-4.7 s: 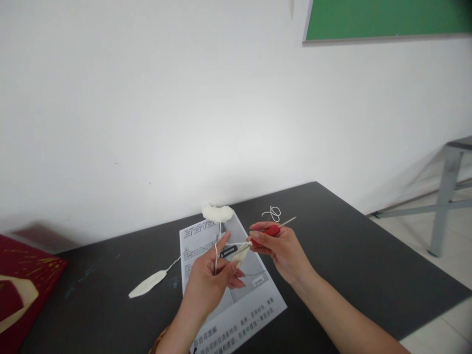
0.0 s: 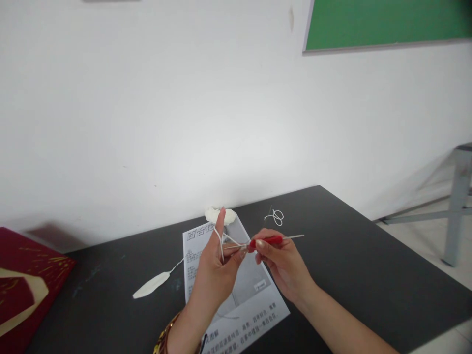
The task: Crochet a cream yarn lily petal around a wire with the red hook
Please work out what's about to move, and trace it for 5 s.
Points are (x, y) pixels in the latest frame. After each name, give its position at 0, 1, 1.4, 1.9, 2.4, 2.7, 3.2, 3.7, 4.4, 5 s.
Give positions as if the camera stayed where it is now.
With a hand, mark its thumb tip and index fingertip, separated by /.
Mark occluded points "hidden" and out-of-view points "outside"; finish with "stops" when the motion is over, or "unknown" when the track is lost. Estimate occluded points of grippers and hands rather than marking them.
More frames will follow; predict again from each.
red-handled crochet hook: (269, 241) (274, 237) (270, 247) (268, 249) (271, 246) (275, 244) (270, 244) (267, 239) (274, 233) (283, 231)
cream crochet petal with wire: (243, 252) (269, 264) (269, 277) (264, 279) (263, 271) (257, 261) (250, 265) (238, 269) (235, 278) (231, 284)
left hand: (250, 246)/(220, 212) (195, 233)/(202, 229) (219, 229)/(228, 228) (198, 217)/(214, 216) (224, 228)/(229, 256) (250, 253)/(245, 218) (249, 241)/(231, 216) (248, 244)/(232, 216) (251, 253)/(241, 220) (251, 254)/(238, 220)
right hand: (255, 241)/(256, 241) (255, 245)/(257, 239) (253, 260)/(253, 254) (252, 263)/(252, 256) (257, 256)/(257, 249) (255, 245)/(257, 239) (258, 242)/(253, 241) (261, 236)/(254, 233) (271, 229)/(268, 234) (280, 230)/(279, 234)

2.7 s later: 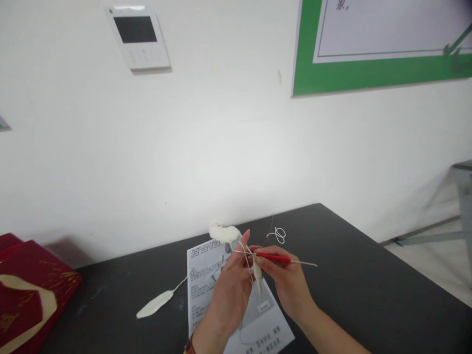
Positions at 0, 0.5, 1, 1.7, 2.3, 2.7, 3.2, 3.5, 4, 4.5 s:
red-handled crochet hook: (274, 258) (270, 258) (266, 254) (272, 247) (280, 245) (286, 250) (286, 271) (283, 282) (282, 274) (273, 263)
cream crochet petal with wire: (257, 274) (251, 279) (241, 282) (237, 290) (234, 295) (232, 294) (239, 270) (232, 276) (238, 266) (231, 283)
left hand: (251, 266)/(246, 234) (251, 255)/(234, 232) (249, 257)/(235, 231) (252, 265)/(243, 236) (251, 266)/(240, 235) (252, 265)/(240, 235) (247, 261)/(235, 233) (242, 261)/(237, 231) (244, 259)/(231, 231) (241, 256)/(229, 230)
right hand: (256, 258)/(258, 253) (258, 256)/(254, 255) (261, 250)/(255, 248) (270, 244)/(267, 248) (277, 244)/(276, 248) (280, 251)/(277, 255) (273, 272)/(267, 268) (269, 279)/(258, 275) (269, 274)/(262, 268) (263, 264)/(262, 260)

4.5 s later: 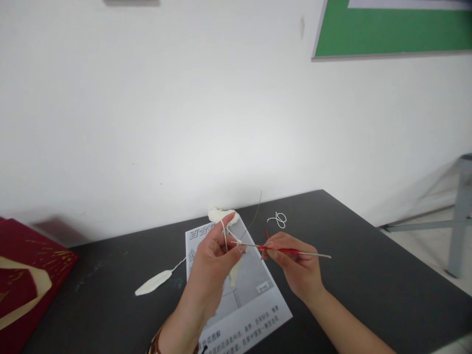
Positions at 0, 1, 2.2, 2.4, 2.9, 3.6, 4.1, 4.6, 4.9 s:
red-handled crochet hook: (282, 251) (288, 244) (285, 272) (281, 281) (294, 279) (308, 258) (296, 248) (284, 237) (284, 238)
cream crochet petal with wire: (235, 270) (238, 266) (253, 277) (254, 276) (243, 270) (239, 308) (237, 315) (240, 270) (239, 278)
left hand: (247, 243)/(233, 215) (245, 260)/(254, 229) (254, 248)/(234, 218) (253, 246)/(236, 219) (246, 247)/(240, 225) (257, 286)/(258, 271) (256, 292)/(262, 270) (250, 258)/(251, 235) (254, 256)/(252, 233)
right hand: (270, 252)/(270, 248) (275, 250)/(275, 249) (273, 271)/(267, 264) (278, 286)/(262, 270) (280, 275)/(271, 266) (298, 261)/(292, 264) (290, 242)/(288, 252) (279, 232)/(273, 235) (279, 233)/(275, 237)

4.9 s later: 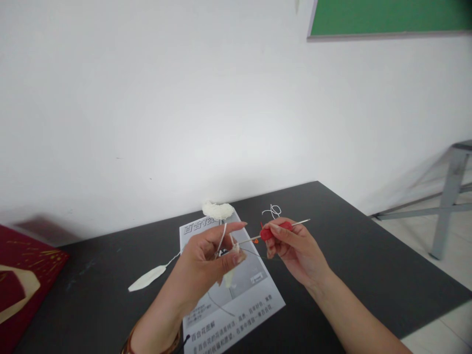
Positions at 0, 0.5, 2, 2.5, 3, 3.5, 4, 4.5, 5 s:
red-handled crochet hook: (277, 230) (275, 232) (265, 273) (279, 248) (288, 245) (293, 255) (290, 250) (282, 243) (264, 235)
cream crochet petal with wire: (229, 272) (231, 277) (235, 257) (218, 275) (211, 287) (205, 288) (204, 296) (217, 301) (236, 276)
left hand: (244, 250)/(244, 227) (249, 248)/(247, 231) (238, 234)/(223, 210) (232, 249)/(231, 215) (231, 263)/(235, 226) (227, 271)/(242, 235) (227, 283)/(242, 248) (239, 285)/(250, 259) (250, 251)/(251, 227)
right hand: (271, 226)/(267, 229) (270, 227)/(267, 233) (263, 268)/(248, 254) (274, 250)/(266, 244) (284, 246)/(275, 245) (287, 261)/(277, 260) (288, 252)/(280, 252) (280, 234)/(275, 240) (265, 227)/(258, 232)

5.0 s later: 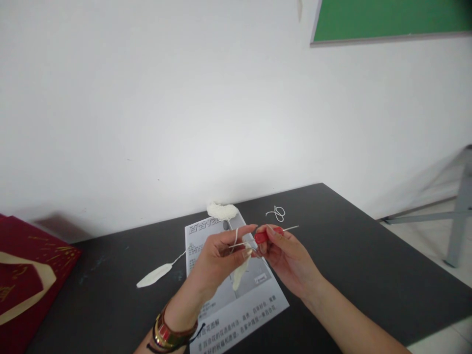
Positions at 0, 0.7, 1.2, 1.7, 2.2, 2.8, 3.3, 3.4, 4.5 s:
red-handled crochet hook: (268, 234) (275, 235) (285, 232) (295, 255) (304, 240) (303, 254) stops
cream crochet petal with wire: (240, 272) (229, 258) (238, 253) (238, 249) (227, 257) (231, 256) (230, 258) stops
left hand: (254, 249)/(255, 227) (248, 248)/(257, 229) (246, 248)/(241, 218) (246, 242)/(238, 215) (241, 239)/(229, 207) (243, 242)/(234, 208) (244, 242)/(234, 208) (243, 242)/(233, 208) (238, 237)/(234, 209)
right hand: (268, 227)/(262, 232) (273, 227)/(267, 234) (284, 224)/(279, 229) (283, 253)/(273, 249) (303, 233)/(293, 236) (298, 253)/(286, 248) stops

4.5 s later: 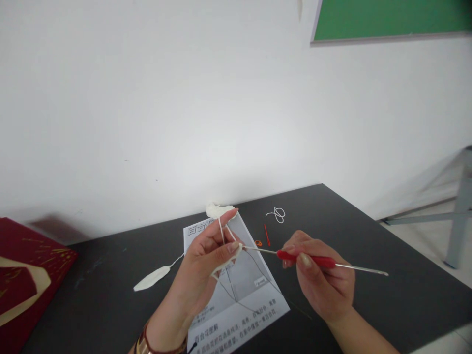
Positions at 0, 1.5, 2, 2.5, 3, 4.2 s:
red-handled crochet hook: (306, 259) (300, 260) (301, 260) (301, 260) (292, 246) (276, 239)
cream crochet petal with wire: (227, 265) (227, 264) (226, 265) (227, 264) (227, 266) (224, 280)
left hand: (237, 241)/(233, 211) (238, 241)/(235, 214) (239, 241)/(237, 215) (241, 240)/(237, 214) (239, 242)/(236, 215) (243, 255)/(240, 219)
right hand: (302, 256)/(289, 252) (296, 259)/(285, 255) (297, 258)/(286, 254) (296, 258)/(283, 254) (290, 240)/(281, 240) (276, 232)/(272, 238)

